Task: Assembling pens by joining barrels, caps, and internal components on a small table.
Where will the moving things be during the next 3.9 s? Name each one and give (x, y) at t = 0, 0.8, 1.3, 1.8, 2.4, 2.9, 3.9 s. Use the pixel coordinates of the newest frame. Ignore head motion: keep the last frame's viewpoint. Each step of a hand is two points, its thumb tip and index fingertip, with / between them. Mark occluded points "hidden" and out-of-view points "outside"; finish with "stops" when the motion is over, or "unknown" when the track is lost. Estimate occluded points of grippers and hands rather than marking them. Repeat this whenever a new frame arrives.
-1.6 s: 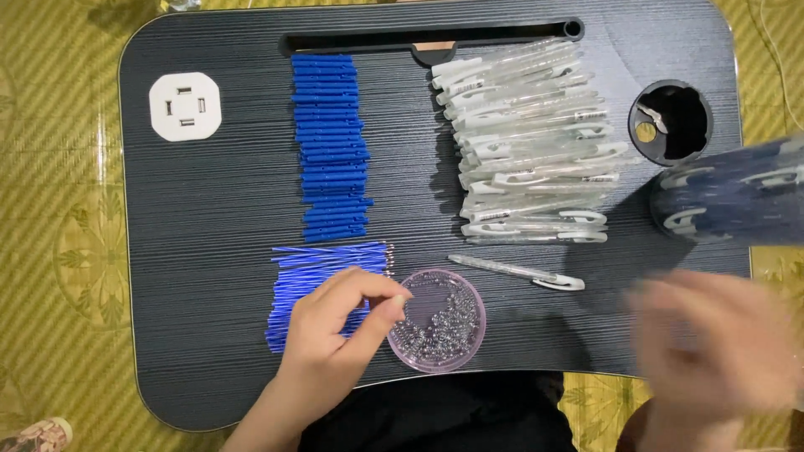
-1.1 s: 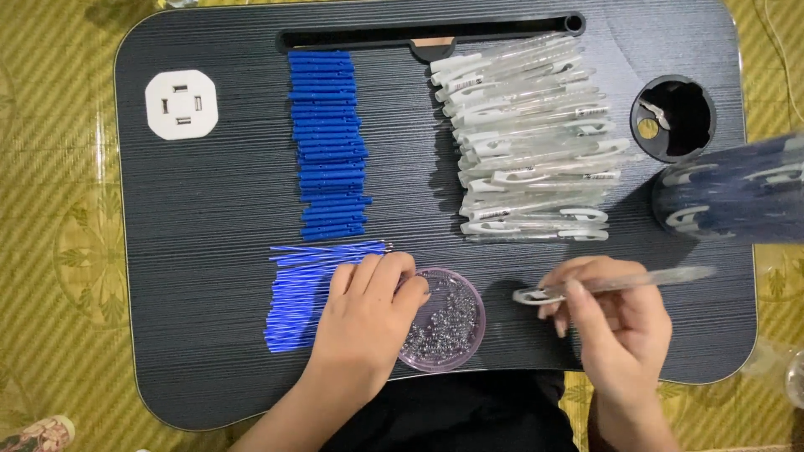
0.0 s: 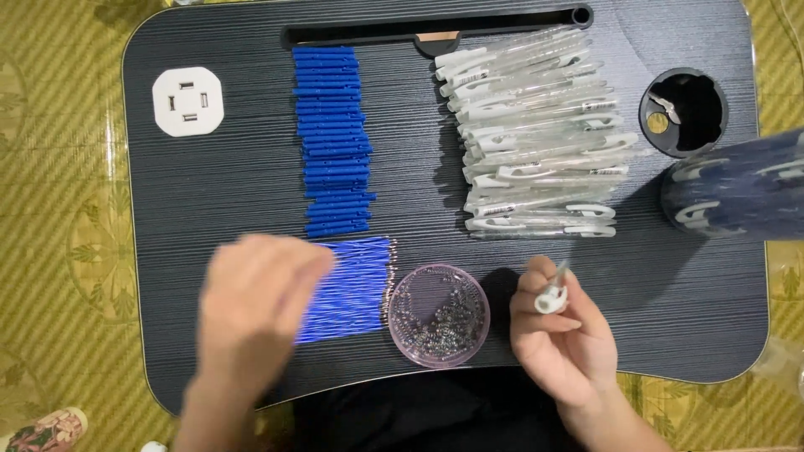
clear pen barrel with white clip: (555, 288) (545, 269) (515, 280) (519, 277) (523, 283) (517, 327) (501, 356)
thin blue ink refill: hidden (362, 254) (403, 294) (521, 276) (542, 280) (537, 329) hidden
blue plastic pen plunger: (338, 232) (338, 232) (338, 232) (336, 233) (399, 285) (402, 314) (432, 329)
left hand: (327, 270)/(332, 263) (273, 261)/(290, 271) (332, 322)/(354, 303) (297, 240)/(307, 232) (342, 294)/(358, 284) (368, 310)/(369, 307) (399, 310)/(390, 339)
right hand: (561, 276)/(557, 275) (552, 268)/(542, 266) (515, 280)/(506, 278) (537, 267)/(525, 263) (526, 283)/(515, 277) (505, 337)/(503, 327) (486, 368)/(486, 352)

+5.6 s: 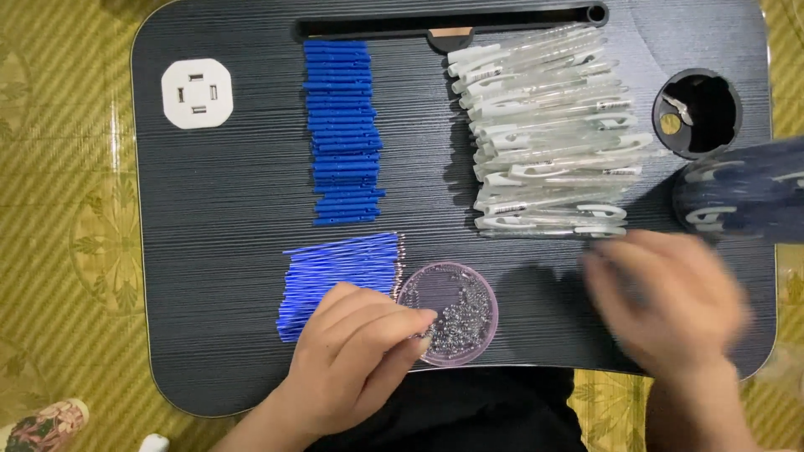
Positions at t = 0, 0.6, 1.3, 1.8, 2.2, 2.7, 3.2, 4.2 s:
clear pen barrel with white clip: (553, 232) (563, 286) (553, 282) (504, 283) (501, 292) (559, 280) (532, 267) (545, 267)
thin blue ink refill: hidden hidden hidden hidden hidden (345, 248) (394, 278) (548, 264)
left hand: (420, 339)/(426, 320) (414, 286)/(446, 280) (433, 325)/(437, 329) (433, 320)/(438, 319) (430, 320)/(424, 307) (336, 252)/(325, 255) (378, 276)/(353, 285) (325, 237)/(313, 220)
right hand: (606, 252)/(621, 247) (559, 290)/(563, 289) (573, 274)/(569, 272) (529, 276)/(530, 280) (532, 279)/(525, 276) (579, 258)/(565, 260) (554, 266)/(555, 264) (571, 251)/(560, 245)

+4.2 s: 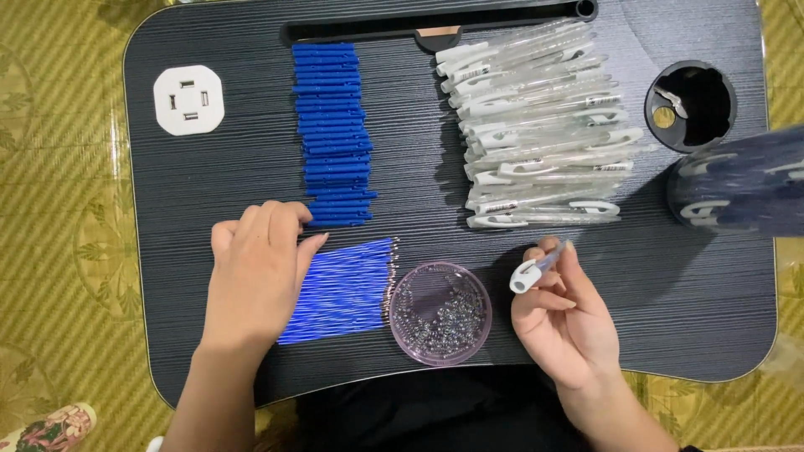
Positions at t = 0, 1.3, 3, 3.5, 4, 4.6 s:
clear pen barrel with white clip: (539, 266) (467, 327) hidden hidden hidden hidden
blue plastic pen plunger: (334, 223) (387, 325) hidden hidden hidden hidden
left hand: (319, 239)/(307, 223) (377, 323)/(372, 315) (410, 354)/(431, 332) (405, 340)/(425, 329) (402, 335)/(420, 326) (458, 385)/(446, 329)
right hand: (566, 249)/(555, 244) (499, 337)/(495, 326) unknown

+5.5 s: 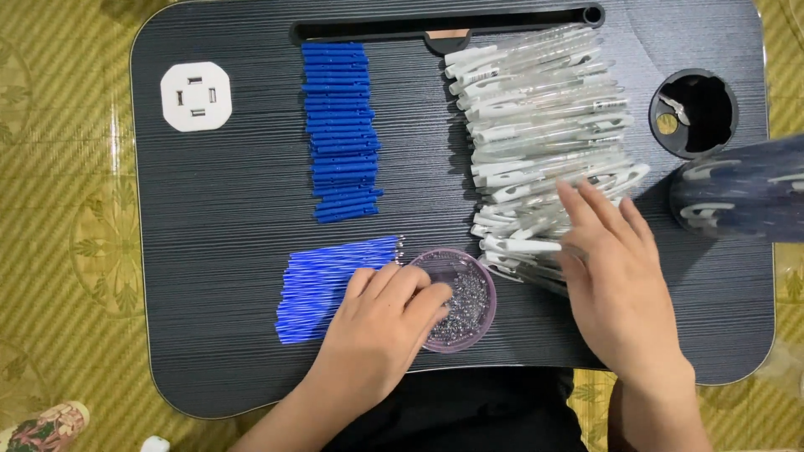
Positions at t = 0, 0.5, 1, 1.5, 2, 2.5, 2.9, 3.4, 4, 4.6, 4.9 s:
clear pen barrel with white clip: (550, 247) (566, 270) (535, 292) (583, 292) (554, 292) (514, 274) (540, 267) (519, 277) (567, 296) (536, 278) (520, 274)
thin blue ink refill: hidden hidden hidden hidden (347, 253) (400, 293) (404, 283) (410, 292) (586, 309) hidden hidden
blue plastic pen plunger: hidden hidden hidden hidden hidden (347, 218) (347, 218) (347, 218) (347, 218) (359, 225) (416, 279)
left hand: (432, 309)/(439, 299) (407, 299)/(446, 281) (433, 303)/(435, 306) (358, 273)/(355, 273) (318, 261)/(313, 262) (366, 292)/(349, 303) (360, 286)/(344, 297) (389, 299)/(364, 305) (351, 287)/(346, 248) (333, 257)/(331, 250) (369, 296)/(378, 283)
right hand: (566, 251)/(566, 235) (572, 266)/(566, 260) (548, 292)/(528, 279) (558, 288)/(561, 290) (552, 283)/(558, 274) (519, 267)/(514, 265) (543, 260)/(537, 260) (525, 268)/(517, 268) (536, 287)/(545, 280) (539, 270)/(535, 263) (522, 274)/(518, 262)

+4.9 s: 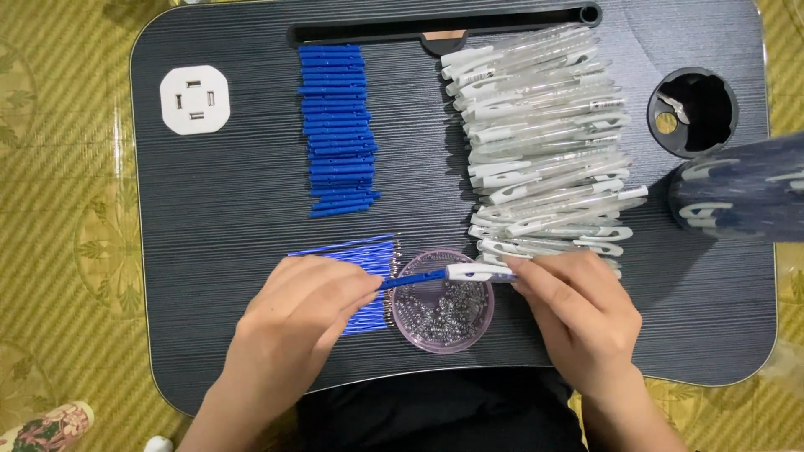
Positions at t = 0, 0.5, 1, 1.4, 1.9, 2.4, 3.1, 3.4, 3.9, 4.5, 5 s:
clear pen barrel with white clip: (518, 274) (514, 284) (490, 326) (487, 345) hidden hidden hidden hidden hidden hidden hidden
clear pen barrel with white clip: hidden hidden (545, 282) (545, 282) (545, 282) (545, 282) (568, 288) (536, 294) (523, 305) (560, 309) (537, 270)
thin blue ink refill: (344, 244) (344, 244) (344, 244) (344, 244) (344, 244) (344, 244) (344, 244) (344, 244) (344, 244) (347, 243) (406, 274)
blue plastic pen plunger: (413, 279) (419, 293) (439, 323) hidden hidden hidden hidden hidden hidden hidden hidden
left hand: (366, 297)/(375, 283) (368, 304)/(381, 299) (417, 326)/(415, 319) (452, 361)/(447, 357) (435, 378)/(431, 333) (427, 361)/(431, 322) (404, 285)/(435, 276) (431, 286)/(433, 296) (454, 333)/(436, 278) (288, 252)/(321, 243) (352, 275)/(362, 278)
right hand: (520, 274)/(515, 262) (516, 286)/(506, 269) (490, 335)/(484, 315) (489, 356)/(477, 321) unknown

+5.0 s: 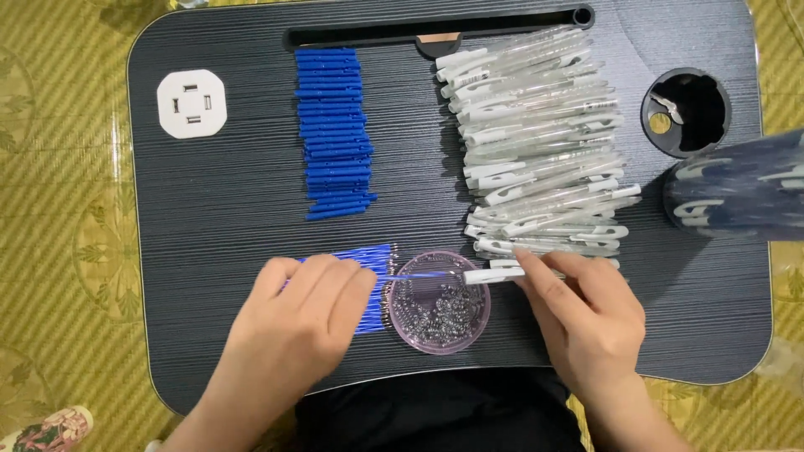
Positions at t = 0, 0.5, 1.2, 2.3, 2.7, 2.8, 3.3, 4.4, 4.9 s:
clear pen barrel with white clip: (530, 271) (508, 298) (553, 308) (501, 290) (497, 298) (490, 306) (490, 336) hidden hidden
thin blue ink refill: (402, 276) (432, 315) hidden hidden hidden hidden hidden hidden hidden
blue plastic pen plunger: (335, 215) (335, 215) (343, 226) (431, 307) (430, 306) (434, 312) (444, 335) hidden hidden
left hand: (349, 277)/(359, 281) (426, 380)/(424, 312) (329, 228)/(317, 229) (380, 322)/(398, 303) (385, 328)/(400, 309) (398, 339)/(409, 327) (433, 348)/(417, 344) (423, 392)/(424, 344) (412, 380)/(414, 338)
right hand: (531, 269)/(524, 253) (510, 292)/(500, 275) (529, 302)/(532, 284) (500, 289)/(490, 268) (495, 292)/(477, 271) (486, 307)/(471, 282) (481, 324)/(483, 317) unknown

